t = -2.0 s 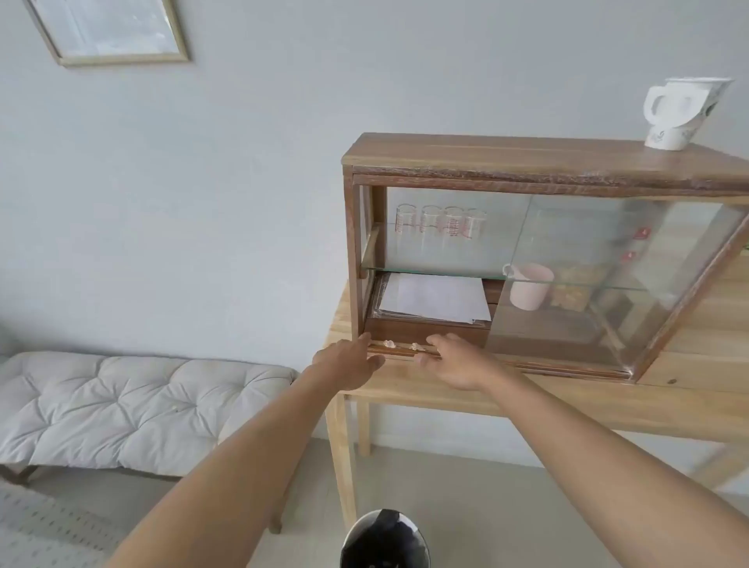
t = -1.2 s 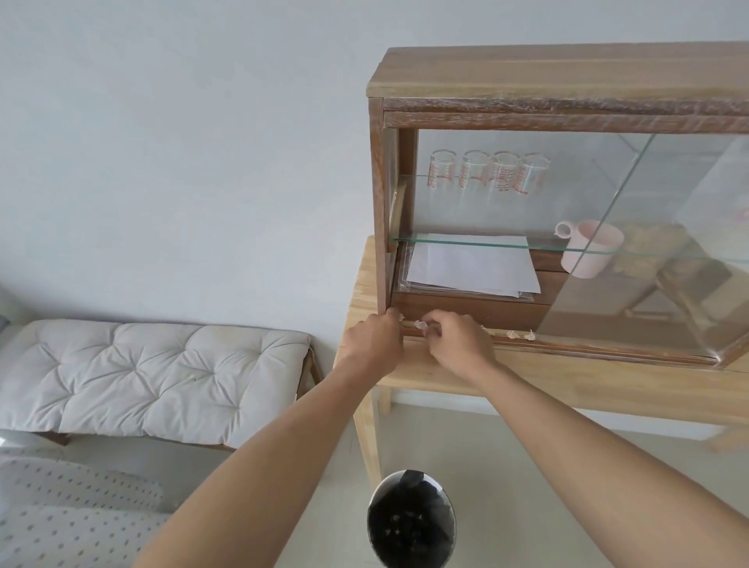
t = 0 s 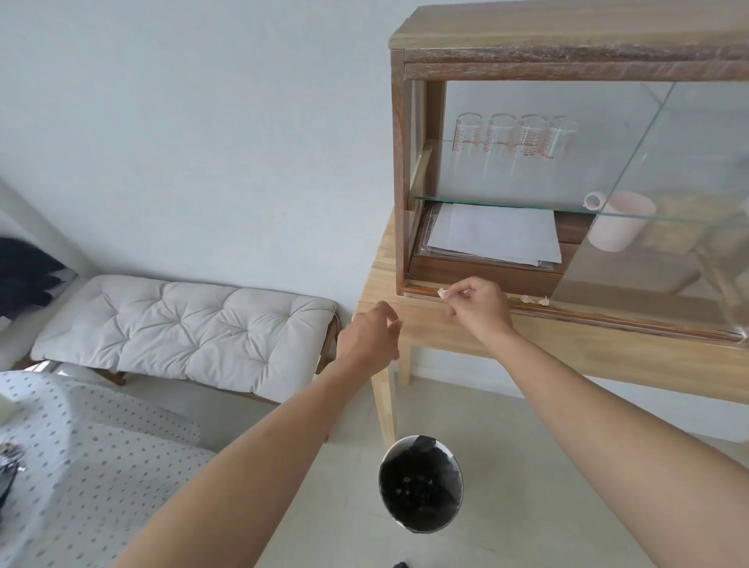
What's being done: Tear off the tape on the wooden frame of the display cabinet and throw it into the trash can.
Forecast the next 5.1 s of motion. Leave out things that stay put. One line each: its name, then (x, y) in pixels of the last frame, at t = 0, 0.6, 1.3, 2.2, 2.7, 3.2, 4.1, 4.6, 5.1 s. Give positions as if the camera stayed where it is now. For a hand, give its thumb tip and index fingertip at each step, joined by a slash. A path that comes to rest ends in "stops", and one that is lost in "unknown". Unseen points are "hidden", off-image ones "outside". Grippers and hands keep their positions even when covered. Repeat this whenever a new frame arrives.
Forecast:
crumpled tape piece: hidden (398, 387) (413, 440) hidden hidden hidden hidden hidden hidden
crumpled tape piece: (442, 293) (470, 402) (443, 450) hidden hidden hidden hidden hidden hidden
crumpled tape piece: hidden (469, 291) (469, 291) (469, 291) (469, 291) (469, 293) (446, 342) (430, 410) (418, 446)
crumpled tape piece: (500, 295) (500, 295) (500, 295) (500, 295) (500, 295) (499, 295) (485, 348) (464, 421) (452, 448)
left hand: (396, 315)/(393, 318) (405, 378)/(403, 378) (404, 439)/(406, 438) (434, 364)/(425, 356) (458, 313)/(448, 306) (472, 287)/(468, 281) (447, 338)/(444, 339) (432, 406)/(430, 406) (417, 431)/(412, 424)
right hand: (445, 293)/(446, 300) (462, 392)/(469, 400) (445, 455)/(449, 461) (470, 368)/(470, 364) (499, 325)/(496, 321) (499, 295)/(503, 288) (485, 352)/(485, 356) (463, 425)/(464, 430) (454, 450)/(455, 446)

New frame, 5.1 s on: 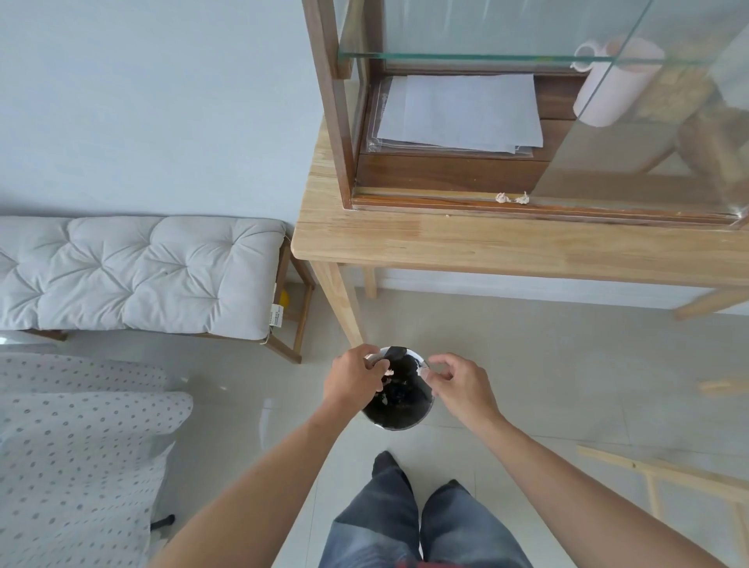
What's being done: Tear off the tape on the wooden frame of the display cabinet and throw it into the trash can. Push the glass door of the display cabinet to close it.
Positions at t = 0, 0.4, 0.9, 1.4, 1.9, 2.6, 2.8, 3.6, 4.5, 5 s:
crumpled tape piece: (502, 198) (502, 198) (502, 198) (502, 198) (501, 199) (488, 202) (466, 228) (399, 361) hidden hidden
crumpled tape piece: (522, 199) (522, 199) (522, 199) (521, 199) (521, 200) (504, 211) (483, 239) (442, 370) hidden hidden
left hand: (384, 357)/(379, 350) (379, 342)/(372, 332) (404, 260)/(393, 246) (473, 214)/(465, 201) (494, 202)/(500, 185) (484, 202)/(489, 205) (461, 226)/(464, 227) (392, 358)/(397, 360) (399, 310)/(397, 305) (412, 212)/(408, 203)
right hand: (424, 371)/(425, 366) (429, 357)/(432, 349) (464, 275)/(466, 267) (511, 212)/(512, 204) (532, 208)/(522, 191) (518, 219)/(505, 216) (489, 245)/(481, 241) (448, 366)/(444, 368) (472, 314)/(466, 306) (554, 210)/(541, 203)

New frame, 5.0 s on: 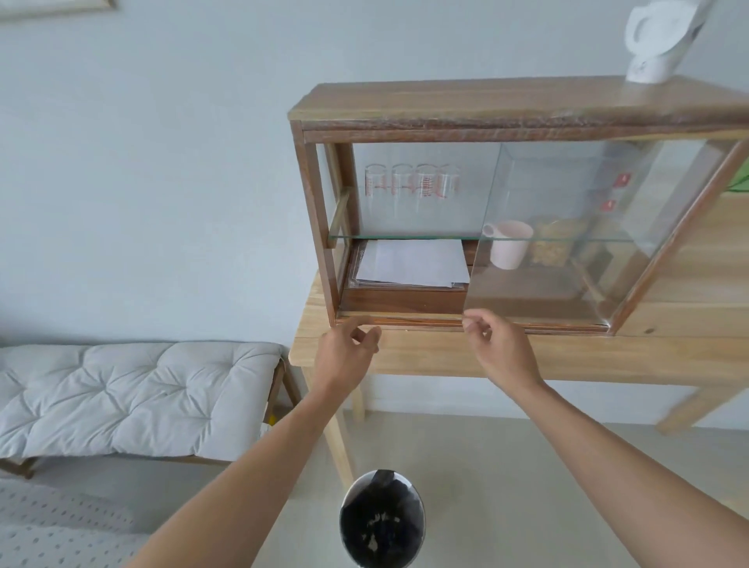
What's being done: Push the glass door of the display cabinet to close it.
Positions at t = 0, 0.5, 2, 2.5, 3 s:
sliding glass cabinet door: (568, 234) (567, 236) (429, 236) (519, 235) (460, 235)
left hand: (375, 325)/(374, 320) (346, 283)/(300, 247) (355, 288)/(312, 248) stops
right hand: (469, 322)/(463, 318) (522, 266)/(545, 204) (391, 261)/(385, 186) (476, 278)/(462, 210) (435, 277)/(419, 211)

